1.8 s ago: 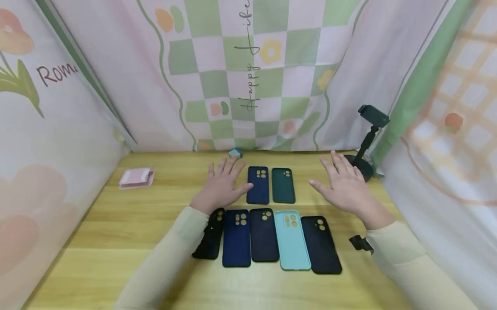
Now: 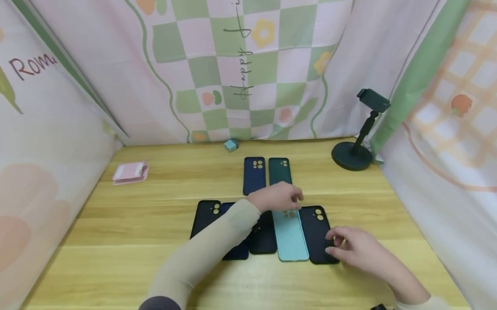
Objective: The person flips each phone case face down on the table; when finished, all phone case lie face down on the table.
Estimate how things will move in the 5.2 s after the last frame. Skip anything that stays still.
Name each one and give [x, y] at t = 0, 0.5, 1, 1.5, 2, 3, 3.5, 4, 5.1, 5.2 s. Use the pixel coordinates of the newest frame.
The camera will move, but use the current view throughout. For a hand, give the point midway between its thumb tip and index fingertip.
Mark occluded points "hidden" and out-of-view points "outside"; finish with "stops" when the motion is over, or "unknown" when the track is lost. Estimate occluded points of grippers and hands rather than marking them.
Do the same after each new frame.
black phone case: [318, 234] [318, 234] [318, 234] [317, 231] [317, 212] [319, 221] [328, 222] [315, 223] stops
left hand: [312, 205] [320, 211] [318, 211] [314, 207] [315, 192] [324, 195] [335, 199] [323, 196] [293, 205] [293, 205]
right hand: [334, 245] [324, 263] [326, 264] [329, 257] [346, 230] [346, 239] [352, 245] [352, 241] [295, 262] [295, 263]

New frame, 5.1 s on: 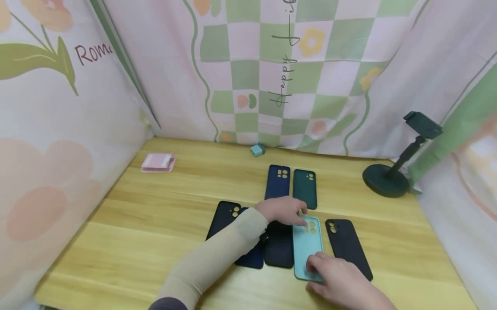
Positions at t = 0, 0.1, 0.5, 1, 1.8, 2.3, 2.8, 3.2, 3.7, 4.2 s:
light turquoise phone case: [308, 247] [308, 247] [309, 247] [310, 244] [310, 225] [313, 235] [316, 239] [314, 243] [313, 229] [313, 229]
black phone case: [279, 244] [279, 244] [279, 244] [279, 244] [279, 244] [279, 244] [279, 244] [279, 244] [279, 244] [279, 230]
left hand: [318, 220] [318, 220] [318, 220] [321, 214] [320, 195] [330, 207] [330, 211] [329, 211] [307, 206] [288, 210]
right hand: [318, 280] [318, 282] [317, 282] [317, 276] [319, 249] [332, 260] [335, 265] [332, 262] [305, 252] [278, 255]

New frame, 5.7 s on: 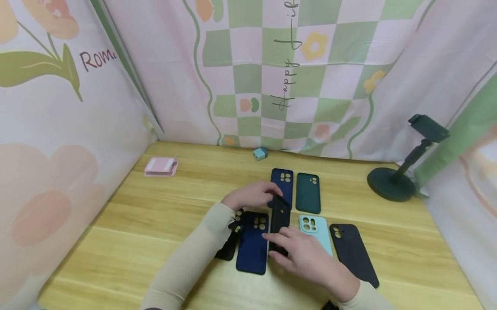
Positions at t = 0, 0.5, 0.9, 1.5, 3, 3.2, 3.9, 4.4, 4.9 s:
black phone case: [280, 224] [273, 227] [279, 232] [285, 245] [283, 234] stops
navy blue phone case: [252, 244] [252, 244] [252, 244] [252, 244] [253, 236] [254, 236] [253, 232] [247, 250] [247, 254]
left hand: [288, 196] [296, 198] [298, 203] [297, 208] [264, 212] [264, 214] [259, 202] [267, 206] [267, 209]
right hand: [275, 246] [286, 251] [300, 256] [302, 260] [254, 270] [254, 271] [245, 262] [257, 259] [263, 266]

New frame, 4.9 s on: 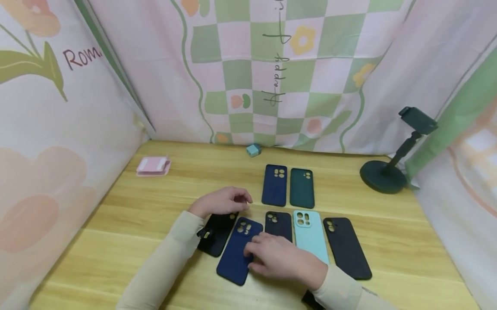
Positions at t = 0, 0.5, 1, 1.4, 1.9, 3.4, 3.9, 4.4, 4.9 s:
black phone case: [217, 233] [217, 233] [208, 216] [212, 212] [210, 216] [205, 219] [216, 244] stops
left hand: [260, 205] [241, 197] [232, 201] [232, 201] [228, 201] [224, 192] [238, 192] [276, 179] [281, 179]
right hand: [257, 263] [230, 258] [210, 250] [209, 244] [205, 250] [225, 231] [247, 218] [295, 180] [293, 178]

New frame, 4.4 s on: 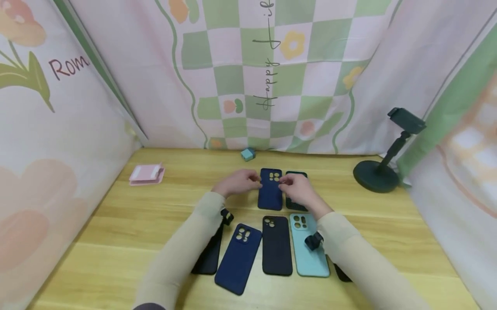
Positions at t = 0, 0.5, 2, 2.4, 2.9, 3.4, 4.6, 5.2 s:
navy blue phone case: [270, 189] [269, 189] [268, 180] [268, 183] [267, 182] [261, 183] [263, 192] [263, 192]
left hand: [271, 183] [276, 182] [277, 163] [277, 158] [276, 160] [269, 159] [286, 163] [303, 176]
right hand: [289, 183] [287, 181] [279, 174] [281, 178] [282, 178] [280, 185] [302, 184] [320, 195]

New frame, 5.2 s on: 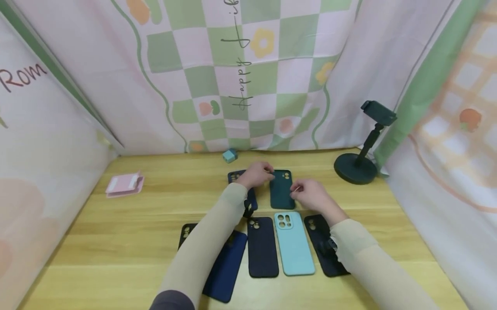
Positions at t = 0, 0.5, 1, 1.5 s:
dark green phone case: [282, 189] [281, 190] [285, 179] [275, 182]
left hand: [285, 174] [285, 179] [277, 170] [275, 164]
right hand: [302, 192] [301, 195] [301, 184] [293, 186]

